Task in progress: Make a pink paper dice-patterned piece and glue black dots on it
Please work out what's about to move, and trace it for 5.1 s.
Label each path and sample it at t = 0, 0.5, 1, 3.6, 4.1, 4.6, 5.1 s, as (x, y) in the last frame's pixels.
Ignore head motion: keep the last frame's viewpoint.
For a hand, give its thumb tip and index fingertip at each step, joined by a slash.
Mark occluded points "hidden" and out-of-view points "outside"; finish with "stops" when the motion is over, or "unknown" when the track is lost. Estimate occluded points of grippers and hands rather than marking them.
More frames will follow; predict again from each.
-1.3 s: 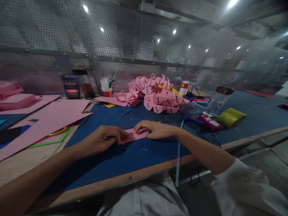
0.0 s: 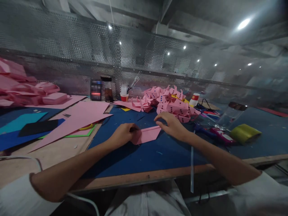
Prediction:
folded pink paper piece: (146, 135) (145, 134) (142, 137) (145, 134) (146, 134) (142, 120) (145, 126)
scissors with red and yellow handles: (86, 127) (86, 127) (86, 127) (106, 107) (141, 99) (166, 113) (163, 119)
left hand: (135, 132)/(141, 131) (136, 130)/(140, 130) (136, 130)/(137, 131) (136, 132)/(141, 131) (137, 131)/(140, 131) (137, 120)/(135, 121) (142, 129)/(140, 128)
right hand: (158, 122)/(155, 122) (114, 118)/(112, 117) (103, 119)/(99, 116) (109, 106)/(112, 104) (144, 110)/(142, 108) (160, 120)/(160, 120) (154, 125)/(161, 122)

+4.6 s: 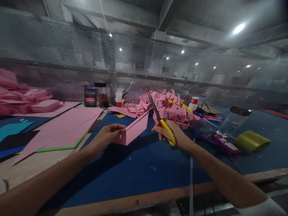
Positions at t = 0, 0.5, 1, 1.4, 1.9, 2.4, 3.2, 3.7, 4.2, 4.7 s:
folded pink paper piece: (134, 130) (137, 137) (130, 126) (123, 116) (128, 120) (130, 122) (131, 124) stops
scissors with red and yellow handles: (161, 122) (156, 128) (160, 131) (158, 138) (156, 140) (155, 142) stops
left hand: (128, 130)/(127, 131) (133, 140)/(132, 139) (127, 128)/(124, 130) (120, 121)/(117, 122) (123, 124)/(121, 125) (125, 126)/(124, 127) (126, 128)/(124, 130) stops
right hand: (154, 129)/(154, 128) (147, 136)/(155, 131) (153, 137)/(156, 136) (153, 143)/(161, 143) (150, 146)/(162, 147) (149, 148)/(161, 148) (148, 148)/(160, 149) stops

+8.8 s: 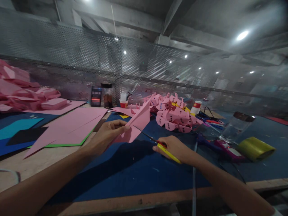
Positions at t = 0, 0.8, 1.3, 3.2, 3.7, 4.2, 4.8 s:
folded pink paper piece: (136, 125) (136, 125) (135, 125) (131, 117) (137, 131) (144, 144) (140, 152)
scissors with red and yellow handles: (158, 143) (158, 144) (157, 143) hidden (94, 131) stops
left hand: (131, 128)/(129, 130) (131, 128)/(129, 130) (132, 128)/(128, 131) (125, 122)/(126, 121) (134, 134)/(131, 136) (140, 142)/(139, 141) (139, 145)/(138, 146)

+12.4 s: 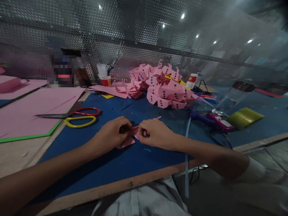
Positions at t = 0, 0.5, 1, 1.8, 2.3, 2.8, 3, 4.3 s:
right hand: (140, 135)/(142, 136) (140, 135)/(142, 136) (140, 136)/(143, 136) (140, 135)/(135, 136) (141, 136)/(136, 137) (144, 138)/(139, 140) (146, 137)/(141, 140) (143, 136)/(135, 137)

